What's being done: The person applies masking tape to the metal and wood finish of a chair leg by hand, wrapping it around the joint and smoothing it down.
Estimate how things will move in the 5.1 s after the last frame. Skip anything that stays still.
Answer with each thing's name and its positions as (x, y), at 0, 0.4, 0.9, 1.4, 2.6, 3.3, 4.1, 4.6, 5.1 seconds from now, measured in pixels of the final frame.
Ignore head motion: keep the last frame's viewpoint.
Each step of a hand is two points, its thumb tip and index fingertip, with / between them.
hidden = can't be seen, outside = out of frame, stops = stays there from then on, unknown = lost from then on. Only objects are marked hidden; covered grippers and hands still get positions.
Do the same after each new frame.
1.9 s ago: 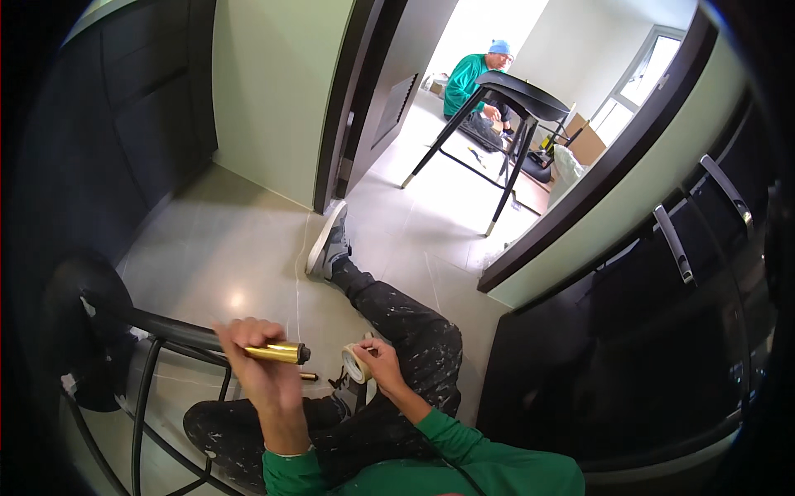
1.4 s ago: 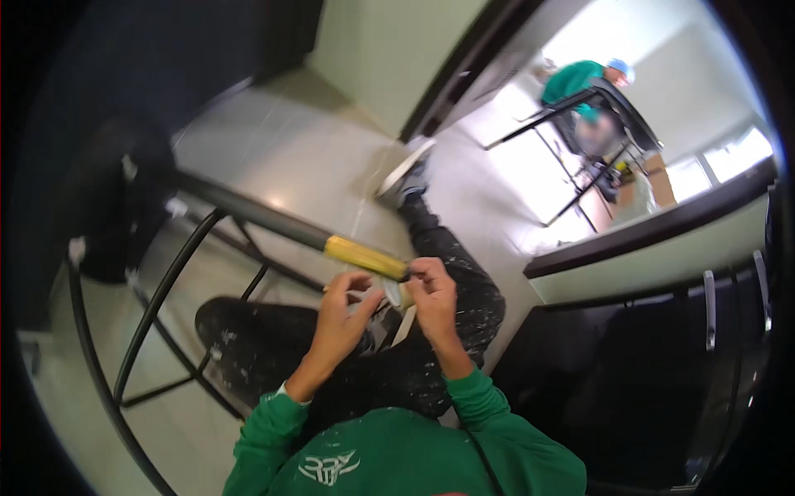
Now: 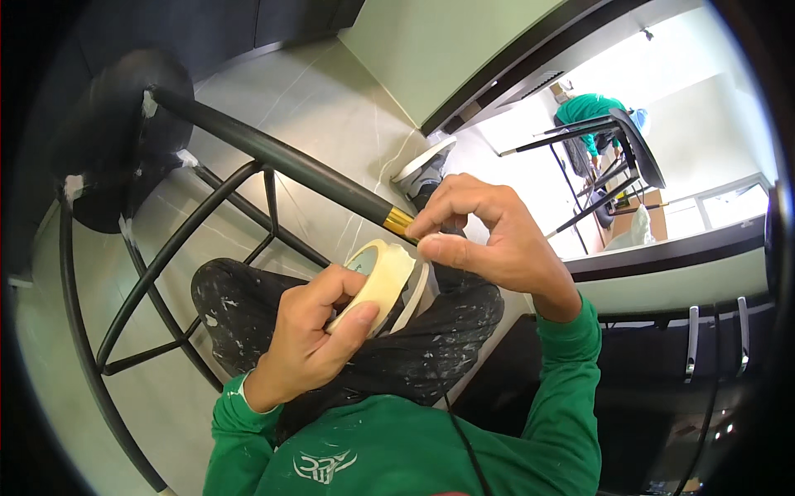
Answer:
roll of cream masking tape: (374, 285) (380, 281) (371, 278) (359, 279) (369, 286) (368, 286) (370, 286) (371, 287) (372, 279)
left hand: (371, 303)/(371, 302) (380, 290)/(373, 290) (373, 288)/(364, 282) (376, 277)/(364, 265) (384, 244)/(384, 269) (383, 244)/(383, 270) (382, 245)/(382, 270) (382, 245)/(382, 269) (391, 236)/(394, 259)
right hand: (426, 251)/(422, 237) (406, 254)/(418, 250) (409, 245)/(416, 234) (416, 213)/(426, 216) (407, 202)/(418, 211) (408, 204)/(417, 210) (406, 203)/(416, 210) (407, 204)/(419, 209) (461, 188)/(454, 176)

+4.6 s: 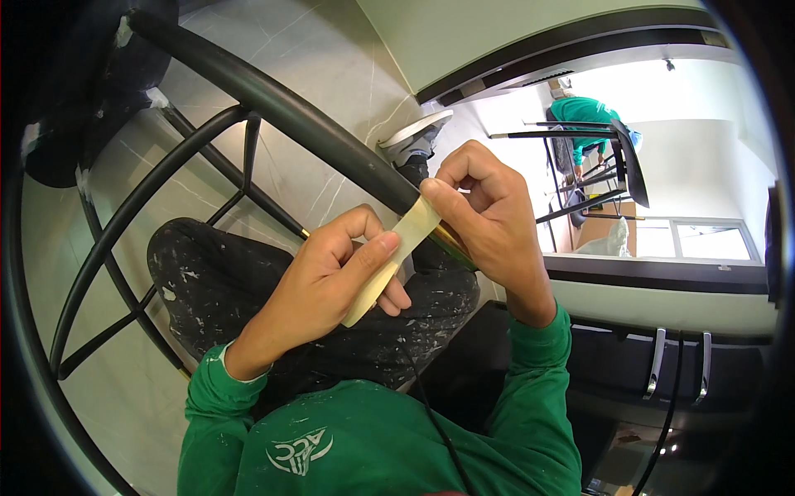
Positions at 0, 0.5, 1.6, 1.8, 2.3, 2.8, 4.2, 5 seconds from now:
roll of cream masking tape: (371, 283) (372, 272) (376, 265) (380, 258) (378, 225) (390, 182) (434, 164) (499, 163)
left hand: (394, 235)/(386, 261) (404, 224)/(400, 250) (410, 219)/(419, 224) (406, 220)/(414, 216) (370, 215)/(353, 179) (344, 210)/(279, 167) (459, 143)/(416, 135) (284, 252)/(285, 272)
right hand: (428, 188)/(439, 196) (492, 181)/(482, 164) (442, 236)/(449, 201) (450, 231)/(445, 199) (387, 218)/(378, 203) (398, 189)/(378, 167) (456, 170)/(407, 133) (518, 143)/(463, 147)

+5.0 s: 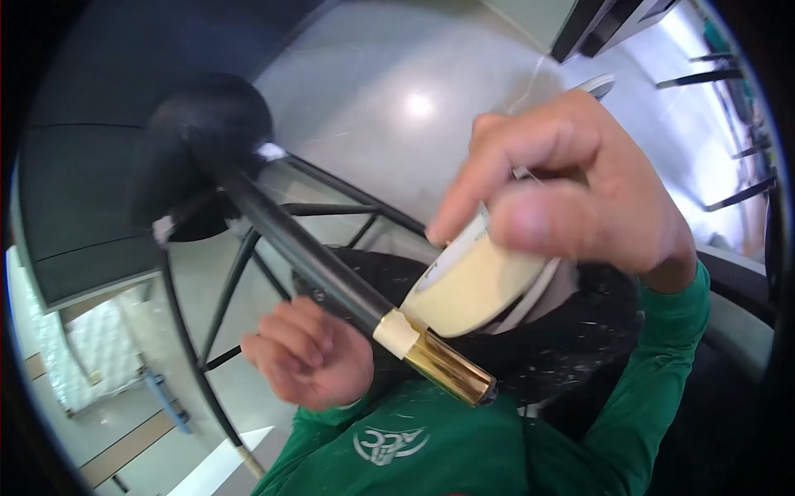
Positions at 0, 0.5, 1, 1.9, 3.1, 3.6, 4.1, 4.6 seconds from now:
roll of cream masking tape: (478, 275) (446, 305) (478, 252) (521, 257) (387, 268) (371, 279) (359, 286) (350, 364)
left hand: (260, 360)/(292, 356) (355, 362)/(399, 306) (376, 385)/(392, 310) (391, 383)/(439, 316) (421, 349)/(440, 320) (289, 289)/(326, 276) (289, 388)/(320, 246) (331, 385)/(314, 296)
right hand: (485, 250)/(444, 229) (388, 356)/(489, 278) (421, 339)/(443, 283) (426, 370)/(418, 331) (357, 347)/(354, 326) (417, 355)/(425, 321) (394, 328)/(362, 286) (367, 408)/(366, 387)

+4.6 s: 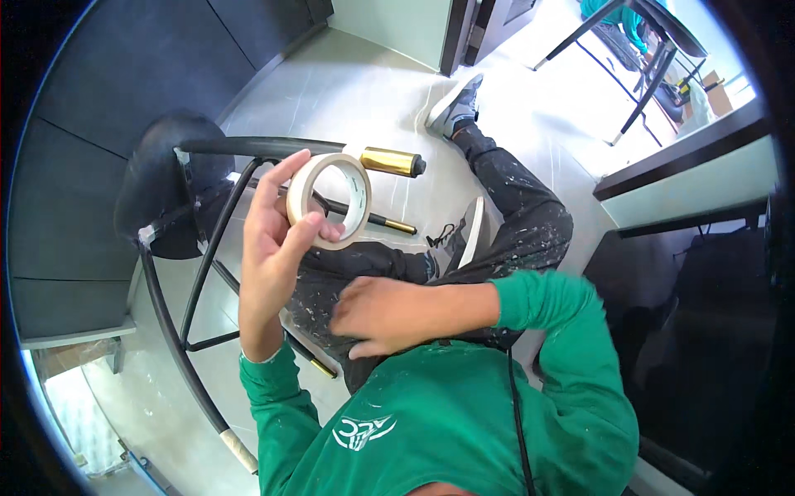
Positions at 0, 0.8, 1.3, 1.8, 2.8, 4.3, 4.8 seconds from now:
roll of cream masking tape: (329, 201) (362, 227) (384, 210) (400, 142) (380, 86) (345, 229) (352, 235)
left hand: (317, 212)/(305, 155) (364, 260)/(320, 206) (334, 193)/(342, 179) (341, 197)/(328, 180) (347, 188)/(353, 153) (366, 261)/(358, 257) (323, 285)/(355, 254)
right hand: (351, 344)/(345, 321) (372, 208)/(355, 207) (393, 190)/(384, 182) (403, 126)/(395, 113) (373, 71)/(348, 65) (373, 232)/(376, 199) (367, 219)/(363, 224)

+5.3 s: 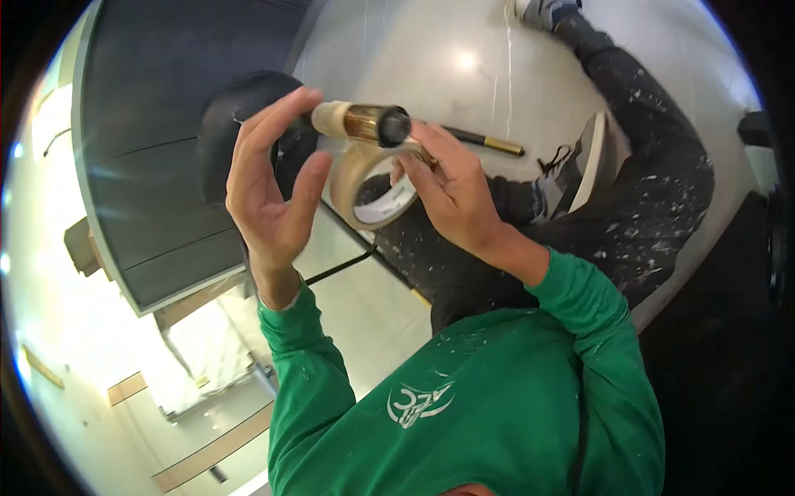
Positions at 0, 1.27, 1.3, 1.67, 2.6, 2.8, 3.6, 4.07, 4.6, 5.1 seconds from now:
roll of cream masking tape: (379, 185) (430, 158) (431, 154) (427, 76) (300, 76) (285, 103) (396, 213) (445, 203) (476, 138) (432, 56)
left hand: (320, 154)/(299, 102) (274, 212)/(284, 166) (276, 210)/(286, 166) (317, 182)/(311, 150) (289, 120)/(315, 104) (287, 156)/(312, 136) (377, 271)/(403, 248) (423, 252)/(450, 233) (476, 191)/(485, 157) (438, 153)/(445, 81)
right hand: (403, 162)/(390, 111) (410, 175)/(392, 118) (413, 172)/(394, 116) (434, 74)/(409, 34) (295, 44)/(217, 25) (295, 68)/(237, 20) (377, 288)/(383, 250) (428, 258)/(433, 232) (448, 186)/(452, 140) (433, 57)/(423, 34)

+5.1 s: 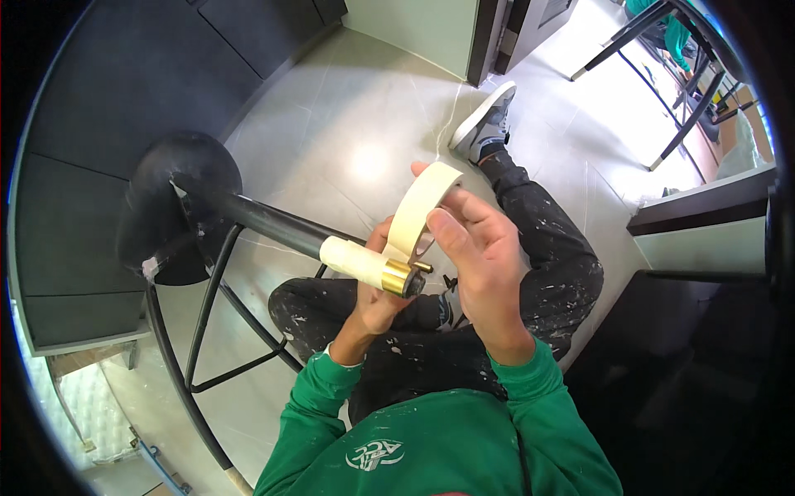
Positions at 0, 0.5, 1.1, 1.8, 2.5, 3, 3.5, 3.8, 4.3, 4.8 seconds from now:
roll of cream masking tape: (424, 211) (395, 204) (351, 310) (389, 322) (400, 318) (402, 293) (425, 228) (425, 217) (396, 191) (335, 230)
left hand: (405, 286)/(404, 218) (442, 266)/(398, 188) (271, 293)/(291, 240) (379, 356)/(356, 287) (389, 277)/(404, 228) (391, 278)/(397, 240) (391, 331)/(377, 249) (417, 275)/(377, 196) (386, 224)/(337, 114) (321, 287)/(253, 152)
right hand: (432, 218)/(414, 184) (392, 239)/(387, 221) (367, 368)/(357, 360) (369, 376)/(393, 355) (377, 350)/(426, 284) (402, 314)/(426, 240) (442, 250)/(430, 216) (419, 239)/(418, 208) (398, 231)/(400, 177) (427, 211)/(402, 176)

